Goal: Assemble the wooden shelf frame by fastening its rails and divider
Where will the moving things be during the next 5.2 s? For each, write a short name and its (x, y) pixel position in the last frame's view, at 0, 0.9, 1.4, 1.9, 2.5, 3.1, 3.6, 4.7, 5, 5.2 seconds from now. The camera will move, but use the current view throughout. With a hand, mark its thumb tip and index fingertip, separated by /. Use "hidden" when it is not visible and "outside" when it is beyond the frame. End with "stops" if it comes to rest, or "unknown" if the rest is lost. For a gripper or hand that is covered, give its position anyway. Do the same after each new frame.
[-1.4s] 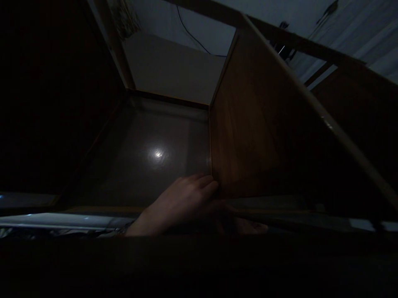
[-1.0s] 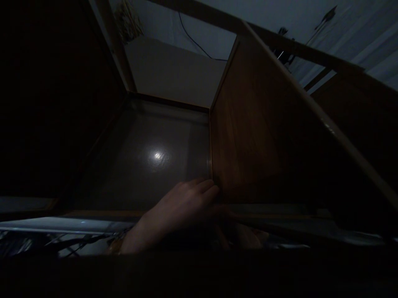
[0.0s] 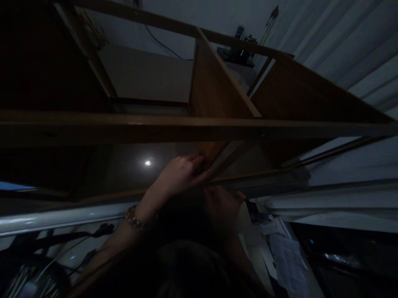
left hand: (210, 172)/(204, 167) (210, 176)/(203, 174) (210, 176)/(206, 169) (207, 192)/(202, 169) (205, 188)/(203, 170) (205, 188)/(200, 176) (205, 186)/(200, 177) (203, 188)/(200, 175) stops
right hand: (206, 189)/(207, 192) (210, 187)/(217, 185) (206, 186)/(218, 177) (207, 185)/(216, 177) (213, 187)/(219, 175) (235, 196)/(223, 188) (226, 193)/(218, 191) (228, 190)/(222, 187) (228, 191)/(221, 190) (226, 193)/(219, 192)

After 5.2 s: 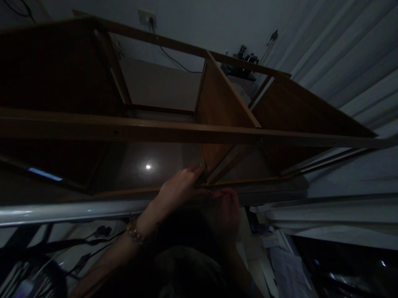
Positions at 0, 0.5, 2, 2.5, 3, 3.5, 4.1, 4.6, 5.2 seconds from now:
right hand: (228, 194)/(221, 194) (208, 208)/(201, 202) (212, 203)/(198, 215) (207, 212)/(202, 205) (208, 212)/(204, 205) (216, 205)/(213, 198) (212, 210)/(205, 203) (200, 210)/(203, 205) (214, 207)/(215, 196)

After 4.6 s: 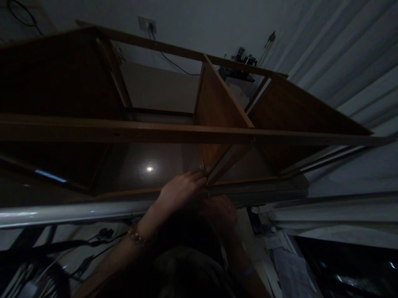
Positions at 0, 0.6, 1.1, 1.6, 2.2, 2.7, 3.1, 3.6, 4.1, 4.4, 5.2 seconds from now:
right hand: (199, 209)/(203, 204) (214, 206)/(214, 196) (209, 202)/(203, 214) (209, 211)/(211, 203) (211, 207)/(206, 198) (215, 205)/(217, 190) (217, 208)/(204, 201) (210, 210)/(206, 206) (212, 203)/(209, 197) (218, 201)/(218, 191) (212, 202)/(209, 214)

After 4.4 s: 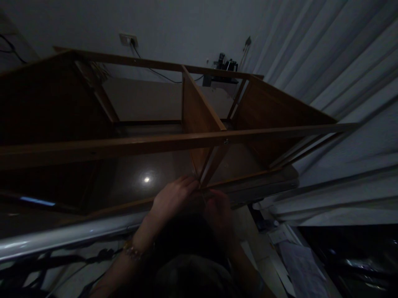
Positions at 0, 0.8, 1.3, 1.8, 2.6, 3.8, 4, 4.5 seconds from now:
right hand: (211, 203)/(210, 193) (205, 204)/(204, 217) (205, 207)/(206, 213) (205, 206)/(205, 216) (211, 208)/(208, 205) (211, 203)/(206, 201) (213, 202)/(210, 197) (206, 208)/(211, 211)

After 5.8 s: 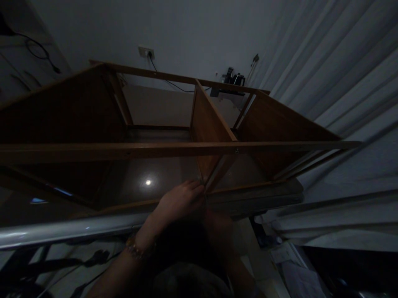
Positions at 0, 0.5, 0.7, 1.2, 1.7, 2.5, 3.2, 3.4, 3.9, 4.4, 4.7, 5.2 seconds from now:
small metal hex key: (205, 204) (205, 205) (205, 205) (204, 206) (204, 212) (231, 203) (251, 177) (249, 169) (247, 162) (248, 158) (247, 159) (252, 158)
left hand: (202, 198)/(202, 196) (203, 198)/(201, 197) (203, 198)/(201, 197) (203, 197)/(201, 197) (203, 197)/(202, 196) (205, 196)/(203, 195) (235, 193)/(213, 126) (245, 184)/(245, 117) (237, 148)/(230, 147) (245, 141)/(232, 147) (258, 141)/(234, 148) unknown
right hand: (208, 213)/(205, 221) (208, 213)/(201, 224) (207, 212)/(198, 225) (208, 210)/(212, 227) (207, 215)/(210, 231) (232, 214)/(225, 225) (262, 185)/(270, 221) (260, 179)/(263, 212) (257, 171)/(261, 201) (261, 166)/(258, 189) (256, 166)/(256, 188) (263, 167)/(250, 186)

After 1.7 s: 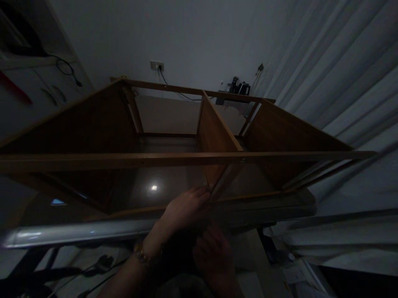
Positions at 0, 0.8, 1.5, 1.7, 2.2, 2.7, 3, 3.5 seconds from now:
small metal hex key: (210, 220) (238, 213) (257, 187) (255, 179) (253, 172) (254, 168) (253, 169) (257, 168)
left hand: (209, 205)/(207, 204) (211, 204)/(209, 203) (242, 203)/(220, 137) (252, 194)/(250, 129) (243, 159)/(236, 156) (251, 153)/(238, 157) (264, 152)/(240, 158) unknown
right hand: (213, 224)/(216, 241) (239, 225)/(232, 236) (268, 196)/(277, 233) (266, 189)/(271, 224) (263, 181)/(268, 212) (267, 177)/(265, 199) (262, 177)/(262, 198) (269, 177)/(256, 196)

